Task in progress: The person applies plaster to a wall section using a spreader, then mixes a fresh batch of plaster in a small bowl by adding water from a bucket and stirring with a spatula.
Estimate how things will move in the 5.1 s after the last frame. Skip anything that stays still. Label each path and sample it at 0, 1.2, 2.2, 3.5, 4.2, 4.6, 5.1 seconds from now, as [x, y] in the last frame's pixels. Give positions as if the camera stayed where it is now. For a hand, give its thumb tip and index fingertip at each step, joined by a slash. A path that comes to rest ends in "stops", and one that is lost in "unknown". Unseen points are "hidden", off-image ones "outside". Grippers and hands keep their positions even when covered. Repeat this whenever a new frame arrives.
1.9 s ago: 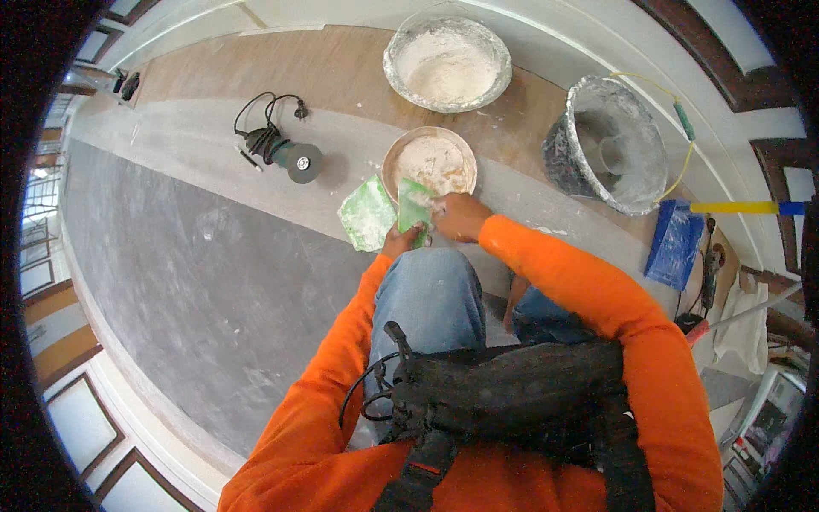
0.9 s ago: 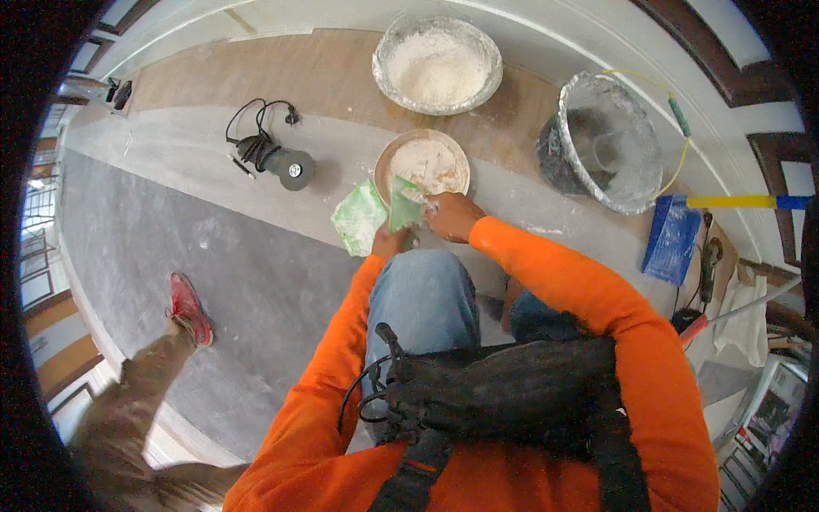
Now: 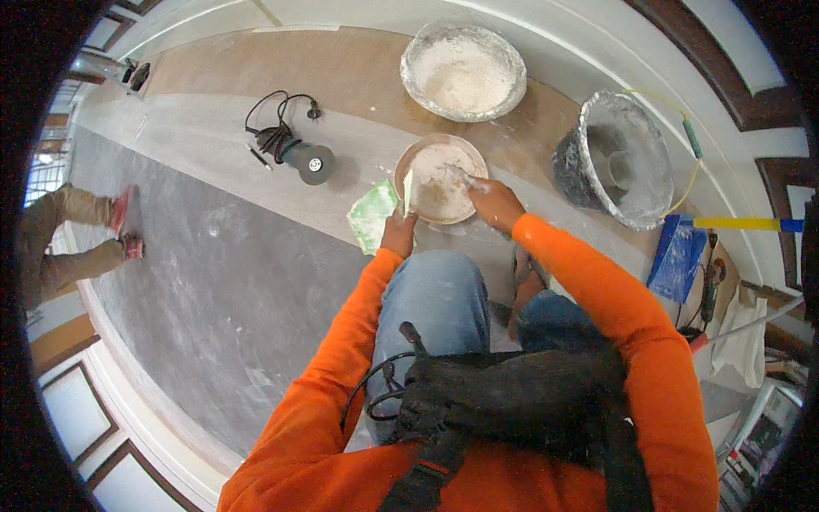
green plastic spreader: [408, 192] [425, 225] [375, 241] stops
metal putty knife: [466, 179] [436, 207] [476, 200] [439, 181] [451, 180] [455, 178] [430, 197]
left hand: [420, 218]/[406, 206] [431, 250]/[407, 208] [425, 219]/[397, 206] [428, 224]/[399, 200] [431, 226]/[402, 208] [431, 226]/[401, 208] [420, 228]/[396, 229]
right hand: [465, 192]/[466, 183] [439, 211]/[440, 203] [479, 222]/[487, 191] [458, 203]/[451, 184] [456, 213]/[459, 189] [460, 206]/[461, 185] [429, 219]/[434, 193]

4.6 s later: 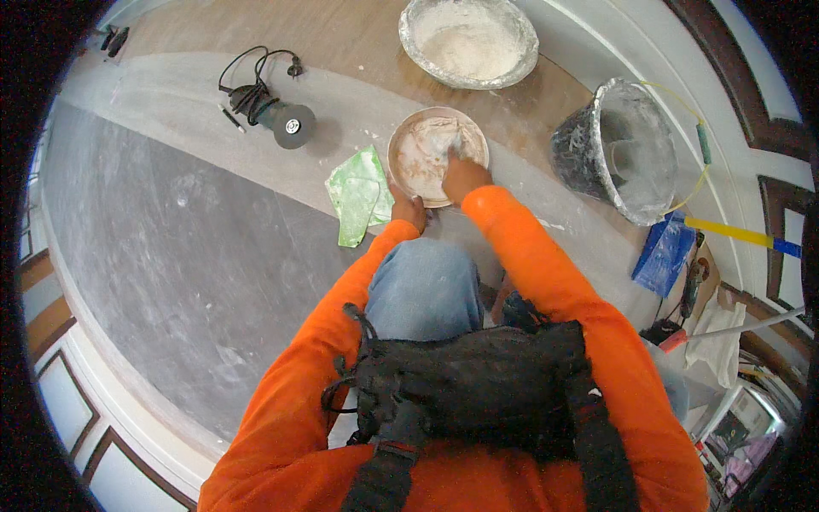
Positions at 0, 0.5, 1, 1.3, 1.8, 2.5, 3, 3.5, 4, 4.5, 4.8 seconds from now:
metal putty knife: [449, 148] [421, 166] [446, 157] [457, 201] [463, 214] [467, 192] [469, 215] [489, 190] [486, 193] [491, 181] [460, 167]
small peach plaster bowl: [438, 156] [429, 156] [449, 157] [441, 162] [448, 179] [445, 178] [455, 178] [448, 177] [451, 179] [453, 183] [456, 186]
left hand: [418, 197]/[387, 176] [406, 198]/[379, 198] [416, 197]/[392, 187] [401, 163]/[393, 137] [410, 248]/[394, 221] [416, 228]/[399, 199] [425, 226]/[408, 195] [422, 217]/[403, 186] [420, 214]/[399, 182] stops
right hand: [453, 179]/[455, 156] [418, 190]/[425, 162] [449, 190]/[452, 162] [456, 232]/[466, 201] [457, 243]/[469, 213] [444, 215]/[468, 196] [446, 232]/[475, 210] [498, 202]/[490, 179] [497, 209]/[493, 186] [506, 190]/[494, 171] [482, 171]/[460, 161]

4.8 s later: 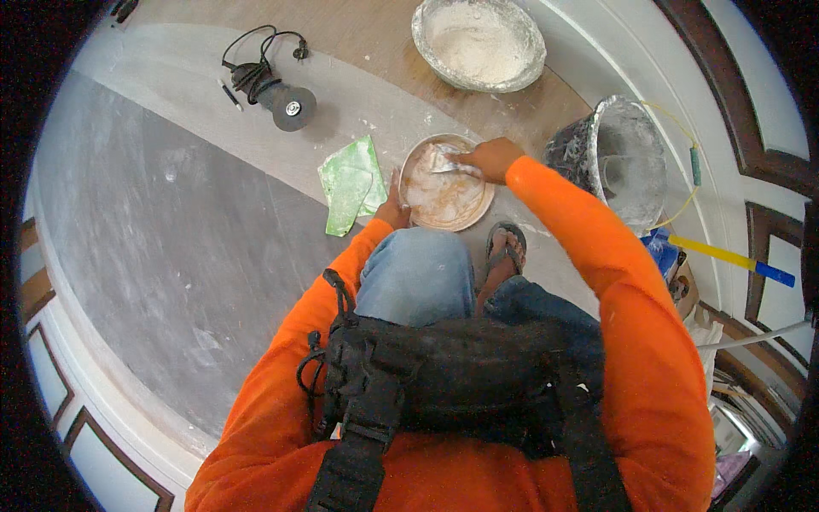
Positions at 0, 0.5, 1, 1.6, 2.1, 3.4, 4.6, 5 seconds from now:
metal putty knife: [453, 164] [460, 177] [515, 170] [548, 279] [556, 432] [575, 411] [626, 351] [594, 372]
small peach plaster bowl: [447, 183] [444, 187] [443, 164] [533, 218] [562, 344] [636, 311] [614, 260] [613, 288]
white woven sack: [706, 348] [706, 348] [706, 348] [706, 348] [706, 348] [706, 348] [673, 366] [652, 392]
left hand: [409, 207]/[391, 170] [407, 203]/[391, 173] [389, 174]/[386, 172] [484, 181]/[499, 186] [543, 309]/[551, 316] [632, 291]/[631, 291] [588, 216]/[587, 201] [606, 244]/[603, 238]
right hand: [475, 170]/[453, 158] [482, 188]/[463, 170] [534, 196]/[533, 163] [551, 318]/[580, 277] [543, 434]/[568, 423] [567, 408]/[578, 405] [615, 359]/[622, 361] [579, 380]/[587, 380]

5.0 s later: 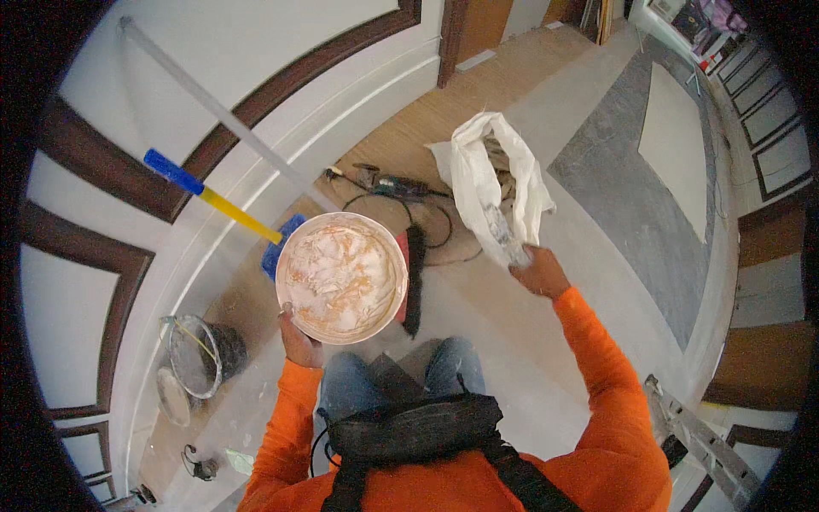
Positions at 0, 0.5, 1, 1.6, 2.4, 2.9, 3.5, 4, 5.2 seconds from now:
metal putty knife: [508, 242] [499, 350] [712, 239] outside [342, 265] [398, 252] [341, 312] [338, 299] [321, 336]
small peach plaster bowl: [342, 278] [288, 353] [215, 461] [208, 484] [241, 391] [294, 327] [315, 334] [308, 338] [318, 336]
white woven sack: [493, 186] [459, 349] [526, 365] [351, 398] [340, 347] [361, 337] [366, 357] stops
left hand: [285, 306]/[299, 287] [251, 388]/[262, 366] [215, 498]/[209, 476] outside/[216, 501] [214, 432]/[222, 402] [274, 362]/[289, 351] [282, 341]/[274, 334] [280, 353]/[270, 336] [288, 351]/[278, 332]
right hand: [511, 270]/[521, 250] [489, 377]/[491, 367] [727, 192]/[701, 168] [394, 31]/outside [340, 302]/[349, 286] [382, 265]/[374, 267] [368, 313]/[372, 293] [353, 300]/[356, 279] [336, 335]/[338, 327]

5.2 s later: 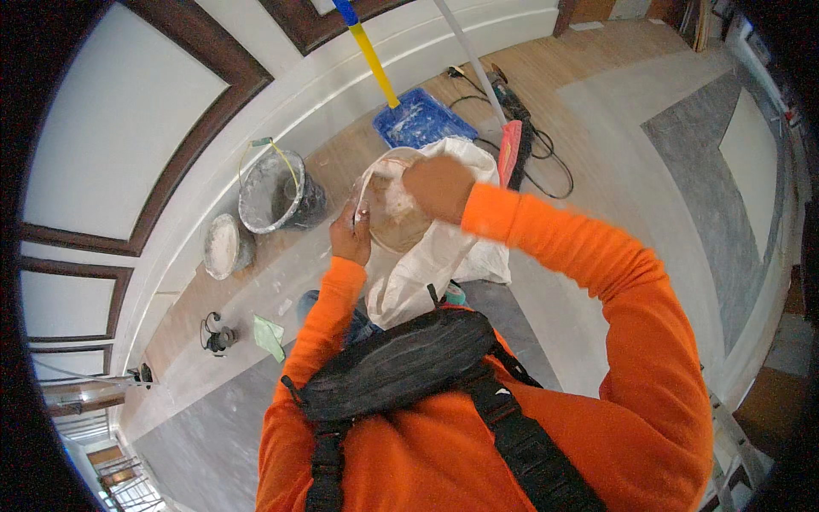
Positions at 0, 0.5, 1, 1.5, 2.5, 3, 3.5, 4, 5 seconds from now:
metal putty knife: [404, 195] [403, 182] [401, 169] [400, 158] [444, 195] [449, 179] [408, 200] [394, 202] [370, 140]
small peach plaster bowl: [397, 202] [385, 202] [400, 213] [381, 216] [375, 169] [374, 168] [356, 149] [346, 155] [338, 184]
left hand: [360, 206]/[356, 189] [348, 203]/[347, 191] [362, 206]/[358, 194] [348, 208]/[344, 193] [333, 171]/[329, 158] [348, 191]/[338, 164] [295, 175]/[289, 159] [273, 198]/[276, 178] [304, 196]/[306, 186]
right hand: [420, 197]/[424, 192] [401, 218]/[403, 211] [427, 187]/[422, 178] [437, 156]/[410, 146] [456, 204]/[453, 194] [468, 190]/[468, 178] [424, 218]/[428, 215] [418, 214]/[410, 221] [392, 136]/[400, 118]

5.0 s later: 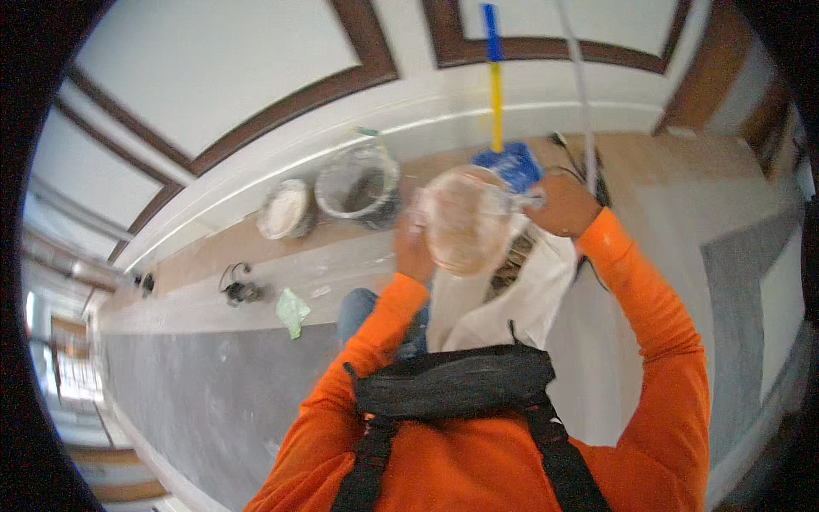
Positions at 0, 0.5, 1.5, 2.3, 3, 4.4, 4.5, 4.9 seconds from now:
metal putty knife: [514, 201] [532, 227] hidden [530, 247] [532, 252] [572, 274] [555, 276] [508, 274]
small peach plaster bowl: [463, 220] [495, 234] [505, 237] [479, 240] [493, 217] [409, 274] stops
left hand: [429, 215]/[432, 204] [477, 240]/[470, 208] [476, 233]/[468, 216] [440, 228]/[441, 210] [444, 192]/[445, 175] [480, 272]/[451, 267] [489, 285]/[460, 273] [472, 262]/[474, 261]
right hand: [537, 210]/[547, 195] [536, 239]/[533, 222] [549, 246]/[533, 217] [554, 250]/[542, 230] [548, 271]/[550, 252] [581, 287]/[582, 275] [574, 288]/[577, 279] [518, 292]/[526, 281]

